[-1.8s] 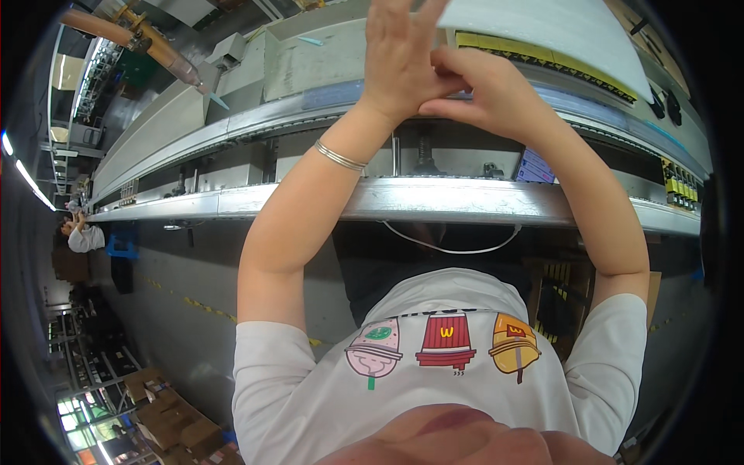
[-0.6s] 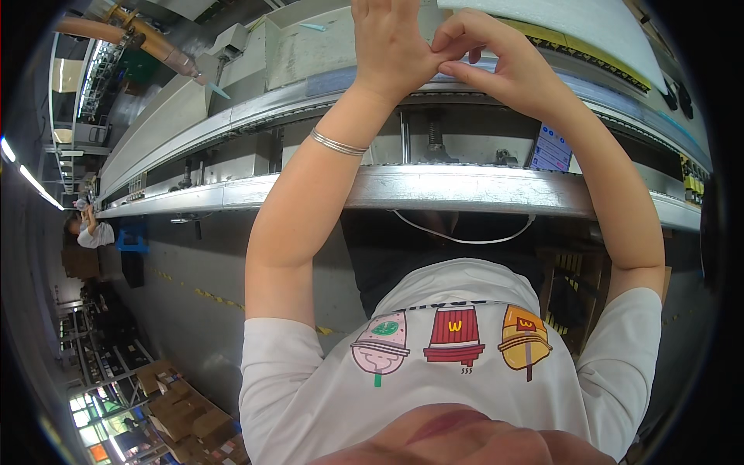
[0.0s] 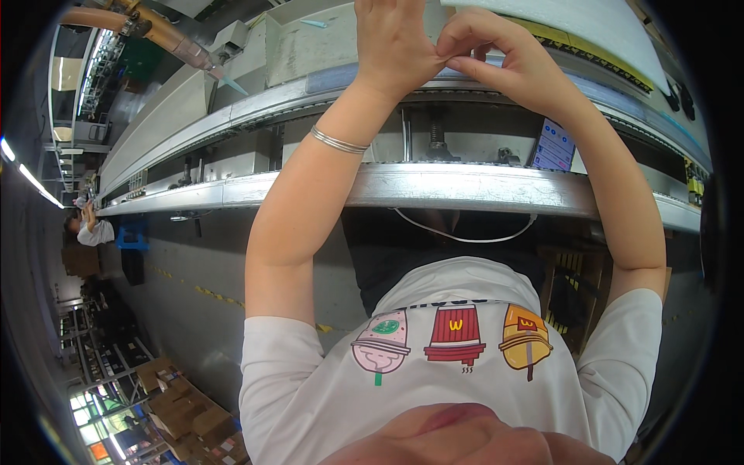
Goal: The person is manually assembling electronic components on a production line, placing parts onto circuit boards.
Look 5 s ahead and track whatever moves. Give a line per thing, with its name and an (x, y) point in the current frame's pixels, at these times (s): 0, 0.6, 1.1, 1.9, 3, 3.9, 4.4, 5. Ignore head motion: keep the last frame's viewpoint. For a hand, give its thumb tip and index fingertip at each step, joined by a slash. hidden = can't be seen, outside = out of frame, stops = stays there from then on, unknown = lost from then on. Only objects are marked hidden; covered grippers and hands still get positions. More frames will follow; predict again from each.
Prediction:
left hand: (452, 30)/outside (445, 28)/outside (431, 44)/outside (452, 34)/outside (453, 30)/outside (440, 32)/outside unknown

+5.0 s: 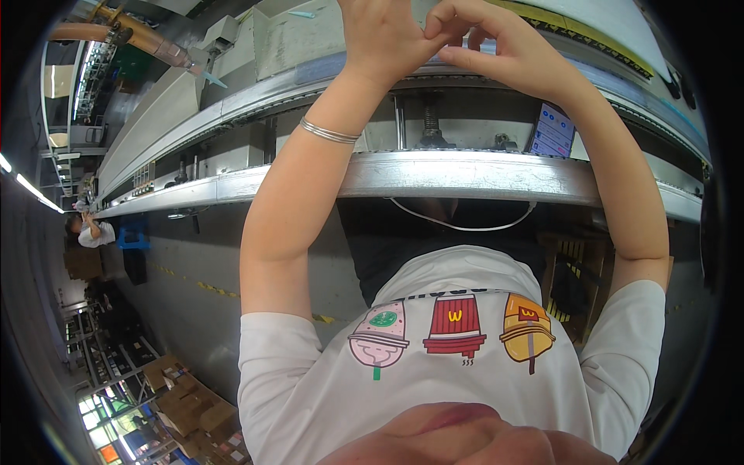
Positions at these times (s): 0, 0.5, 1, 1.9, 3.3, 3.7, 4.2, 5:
white foam sheet: (595, 21) (595, 21) (595, 21) (595, 21) (550, 22) (520, 47) (509, 40) outside
left hand: (444, 18)/outside (445, 19)/outside (468, 25)/outside (479, 25)/outside outside (450, 2)/(451, 4) outside outside

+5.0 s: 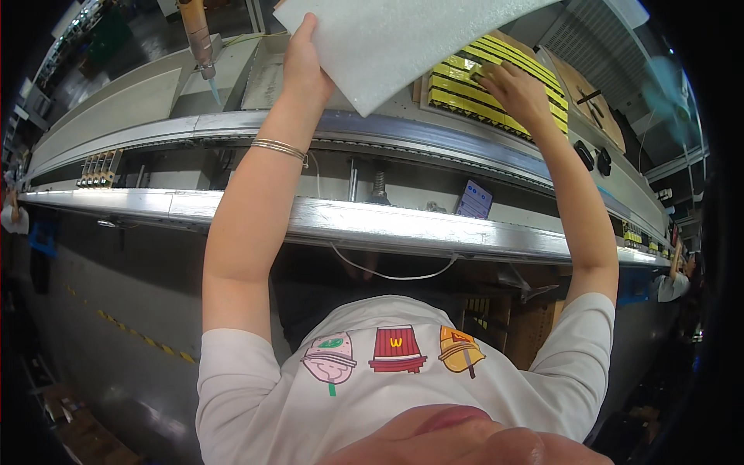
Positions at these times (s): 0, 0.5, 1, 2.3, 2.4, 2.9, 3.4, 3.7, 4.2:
white foam sheet: (401, 35) (398, 45) (399, 36) (557, 334) (550, 330) (545, 288) (533, 275) (539, 276) (550, 281)
left hand: (310, 21)/(326, 22) (309, 10)/(333, 16) (300, 10)/(324, 14) (374, 36)/(391, 47) (374, 37)/(391, 48) (372, 38)/(387, 46) (378, 42)/(393, 54) (391, 50)/(404, 62) (393, 58)/(401, 67)
right hand: (485, 80)/(488, 68) (434, 76)/(440, 65) (352, 64)/(348, 48) (546, 377)/(542, 372) (539, 373)/(534, 370) (533, 305)/(533, 306) (524, 294)/(527, 294) (548, 286)/(553, 285) (557, 207)/(570, 190)

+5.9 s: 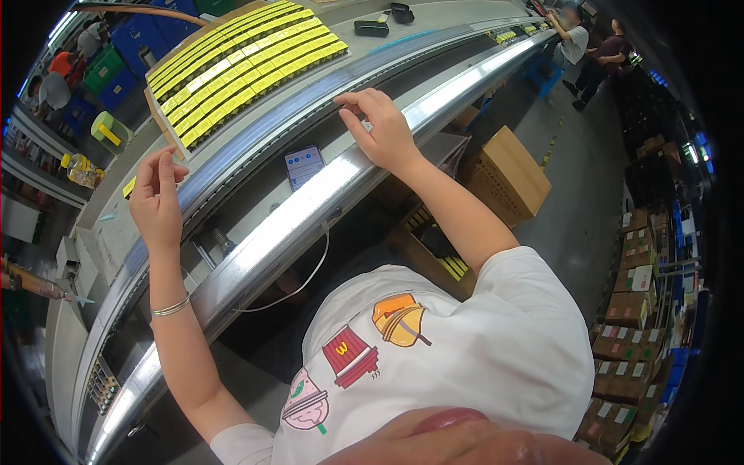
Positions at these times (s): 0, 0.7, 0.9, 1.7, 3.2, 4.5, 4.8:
left hand: (167, 159)/(175, 151) (166, 192)/(177, 176) (159, 201)/(168, 186) (145, 221)/(159, 230) (146, 192)/(128, 168) (155, 184)/(134, 160) (158, 188)/(133, 164)

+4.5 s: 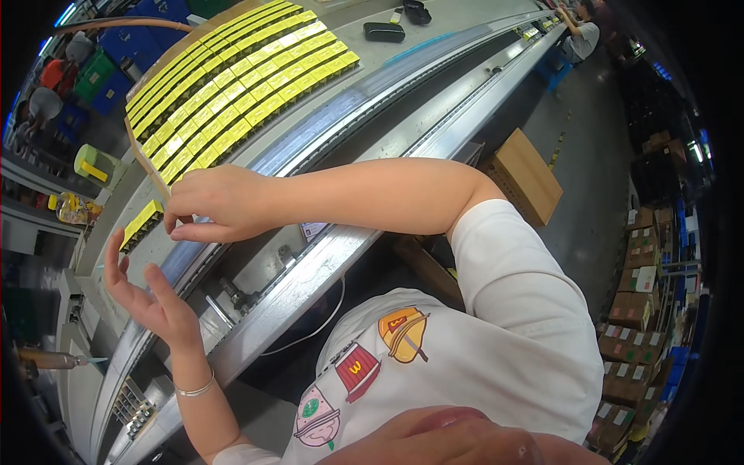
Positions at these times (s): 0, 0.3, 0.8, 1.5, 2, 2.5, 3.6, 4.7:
circuit board panel: (131, 409) (131, 409) (131, 409) (131, 409) (141, 408) (140, 389) (176, 356) (173, 393)
yellow transformer: (155, 209) (155, 209) (155, 209) (155, 209) (155, 209) (136, 224) (130, 285) (121, 314)
left hand: (144, 261)/(114, 231) (147, 265)/(113, 237) (149, 246)/(100, 240) (128, 445)/(131, 450) (128, 434)/(126, 442) (138, 453)/(127, 449) (140, 431)/(151, 416) (84, 326)/(75, 304)
right hand: (182, 233)/(181, 226) (179, 233)/(175, 226) (189, 194)/(184, 195) (190, 192)/(184, 194) (183, 214)/(175, 210) (139, 235)/(139, 226) (142, 282)/(135, 271) (155, 287)/(130, 263)

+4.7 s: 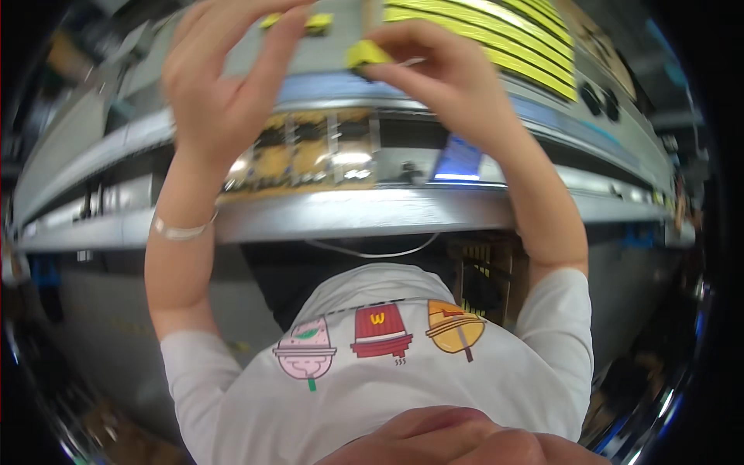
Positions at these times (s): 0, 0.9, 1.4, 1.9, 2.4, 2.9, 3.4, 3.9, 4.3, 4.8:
yellow transformer: (367, 58) (365, 147) (330, 155) (324, 176) stops
yellow transformer: (319, 23) (319, 23) (319, 23) (332, 16) (350, 134) (354, 141) (336, 144) (348, 148) stops
yellow transformer: (300, 22) (300, 22) (300, 22) (300, 22) (300, 22) (300, 22) (300, 22) (315, 18) (335, 120) (348, 135)
left hand: (290, 22)/(304, 2) (325, 20)/(321, 11) outside outside outside outside outside outside outside outside
right hand: (372, 79)/(364, 44) (404, 155)/(391, 135) (375, 148)/(364, 128) (329, 32)/(330, 14) (369, 142)/(358, 122) (373, 150)/(365, 132) (353, 143)/(340, 119) (316, 28)/(317, 15) (341, 126)/(326, 106) (348, 151)/(344, 133)

